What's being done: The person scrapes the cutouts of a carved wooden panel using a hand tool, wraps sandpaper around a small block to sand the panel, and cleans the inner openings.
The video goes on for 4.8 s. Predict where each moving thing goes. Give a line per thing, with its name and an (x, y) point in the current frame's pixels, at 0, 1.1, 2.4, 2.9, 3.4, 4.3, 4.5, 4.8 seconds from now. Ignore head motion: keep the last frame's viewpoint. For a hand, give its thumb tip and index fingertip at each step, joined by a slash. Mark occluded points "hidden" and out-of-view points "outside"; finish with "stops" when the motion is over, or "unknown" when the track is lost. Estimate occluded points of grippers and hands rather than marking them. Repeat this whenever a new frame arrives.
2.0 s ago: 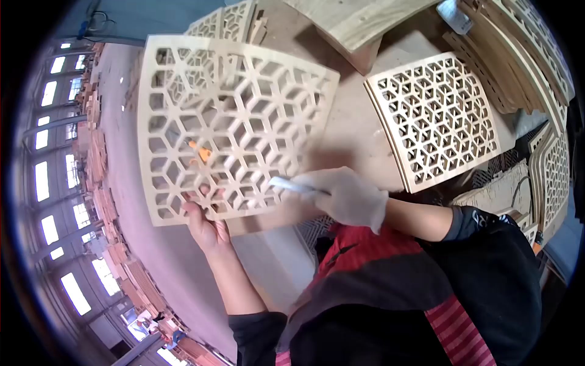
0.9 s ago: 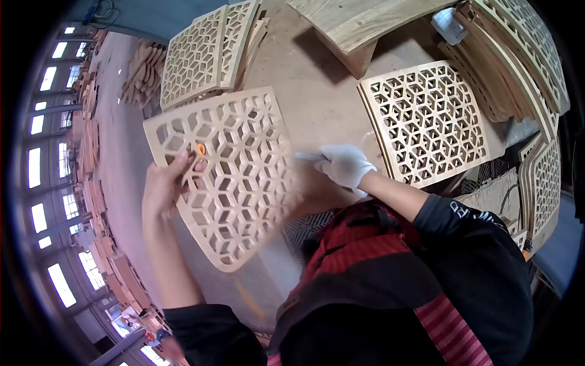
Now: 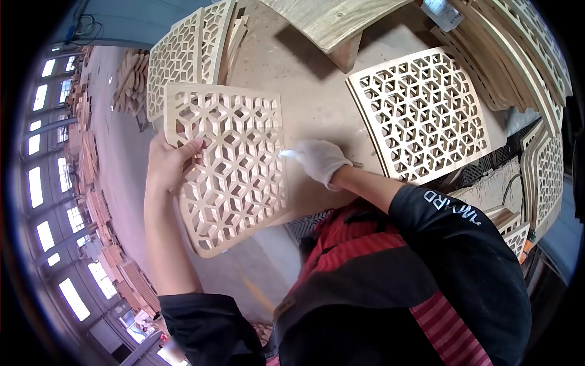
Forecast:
carved wooden lattice panel: (232, 163) (233, 152) (219, 143) (219, 143) (220, 143) (216, 144) (214, 143) (212, 145)
slim sandpaper-wrapped hand file: (290, 154) (279, 156) (269, 154) (265, 153) (267, 154) (281, 158) (277, 144) (269, 155)
left hand: (198, 139)/(194, 126) (218, 135)/(219, 124) (193, 132)/(191, 119) (196, 132)/(193, 121) (198, 132)/(194, 121) (191, 130)/(187, 118) (185, 129)/(183, 115) (182, 128)/(180, 115)
right hand: (295, 156)/(296, 155) (284, 156)/(280, 158) (274, 155)/(284, 164) (264, 153)/(277, 161) (276, 159)/(279, 164) (283, 159)/(294, 165) (286, 149)/(293, 153) (284, 159)/(283, 158)

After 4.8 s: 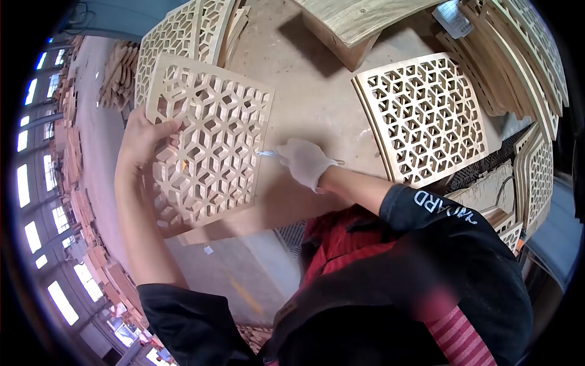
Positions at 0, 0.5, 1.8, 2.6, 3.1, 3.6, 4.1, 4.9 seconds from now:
carved wooden lattice panel: (210, 142) (205, 148) (206, 145) (205, 153) (209, 154) (209, 153) (208, 153) (212, 147)
slim sandpaper-wrapped hand file: (269, 154) (265, 153) (257, 150) (259, 158) stops
left hand: (177, 121)/(175, 106) (173, 121)/(173, 105) (180, 125)/(177, 111) (190, 131)/(187, 117) (191, 131)/(189, 117) (189, 132)/(188, 116) (190, 132)/(188, 114) (182, 126)/(175, 107)
right hand: (285, 159)/(284, 157) (280, 156)/(278, 155) (260, 151)/(265, 156) (266, 157)/(267, 159) (257, 156)/(272, 178) (258, 164)/(273, 169) (263, 161)/(273, 171) (265, 156)/(272, 157)

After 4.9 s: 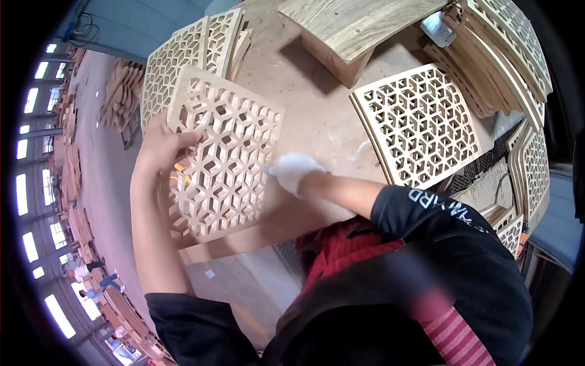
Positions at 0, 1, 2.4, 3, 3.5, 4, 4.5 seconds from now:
carved wooden lattice panel: (225, 156) (252, 161) (239, 143) (237, 143) (239, 148) (238, 148) (234, 151)
slim sandpaper-wrapped hand file: (270, 169) (302, 170) (271, 141) (260, 136) (311, 150) (265, 138) (247, 126)
left hand: (197, 134)/(190, 117) (227, 137)/(221, 113) (218, 128)/(213, 100) (219, 123)/(216, 100) (215, 125)/(214, 103) stops
right hand: (272, 169)/(278, 170) (323, 185)/(321, 176) (286, 153)/(285, 149) (282, 155)/(277, 148) (331, 165)/(332, 168) (291, 150)/(295, 151) (257, 144)/(259, 142)

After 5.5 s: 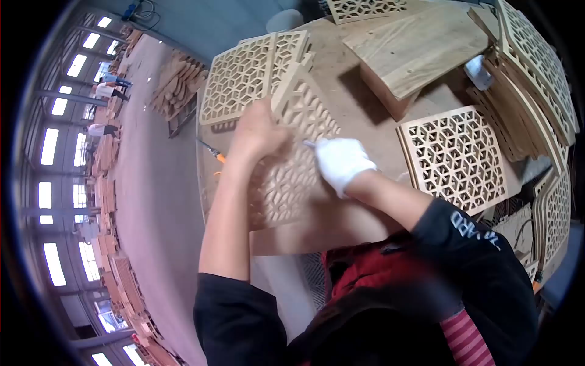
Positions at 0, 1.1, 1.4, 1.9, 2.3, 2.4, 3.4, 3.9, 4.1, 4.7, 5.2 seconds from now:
carved wooden lattice panel: (291, 154) (299, 159) (286, 158) (278, 157) (279, 158) (276, 156) (282, 157) (279, 156) (282, 159) (286, 162) (281, 165)
slim sandpaper-wrapped hand file: (310, 144) (307, 172) (297, 168) (285, 164) (284, 162) (288, 166) (324, 200) (340, 204) (329, 214) (275, 208) (306, 218)
left hand: (288, 132)/(284, 116) (279, 191)/(262, 177) (269, 186)/(255, 171) (260, 184)/(251, 171) (262, 182)/(251, 170) (263, 181)/(253, 169) (252, 181)/(243, 175) (233, 210)/(231, 204) (243, 216)/(236, 209) (261, 209)/(245, 200) (253, 203)/(237, 194)
right hand: (323, 158)/(324, 153) (326, 185)/(329, 184) (309, 179)/(318, 179) (299, 176)/(309, 175) (301, 176)/(303, 170) (293, 174)/(293, 166) (343, 208)/(349, 212) (355, 214)/(363, 217) (344, 228)/(354, 227) (304, 236)/(289, 222) (331, 229)/(332, 224)

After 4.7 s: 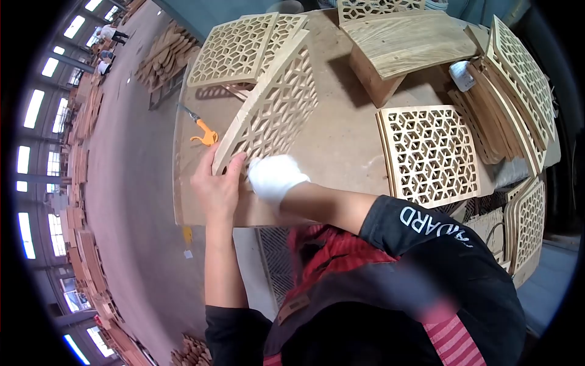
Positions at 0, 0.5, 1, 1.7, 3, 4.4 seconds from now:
slim sandpaper-wrapped hand file: (252, 163) (282, 178) (262, 168) (269, 174) (260, 169) (278, 174)
left hand: (241, 155)/(226, 145) (233, 149)/(218, 138) (241, 155)/(226, 145) (232, 146)/(218, 138) (233, 148)/(219, 140) (223, 140)/(213, 133)
right hand: (277, 195)/(264, 179) (306, 191)/(307, 188) (284, 193)/(276, 178) (299, 195)/(294, 189) (273, 187)/(272, 186) (293, 187)/(298, 192)

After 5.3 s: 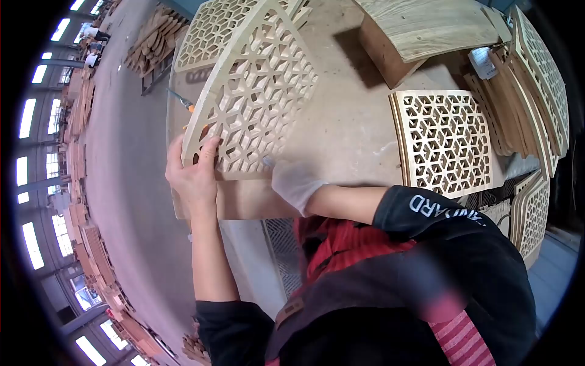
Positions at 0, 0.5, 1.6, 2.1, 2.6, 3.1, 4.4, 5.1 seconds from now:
slim sandpaper-wrapped hand file: (269, 162) hidden (269, 172) (270, 173) (284, 170) (269, 171) hidden (304, 192)
right hand: (277, 177)/(278, 172) (276, 178)/(275, 174) (288, 190)/(285, 188) (281, 189)/(279, 185) (297, 183)/(305, 186) (279, 187)/(285, 184) (270, 173)/(270, 176) (316, 202)/(321, 204)

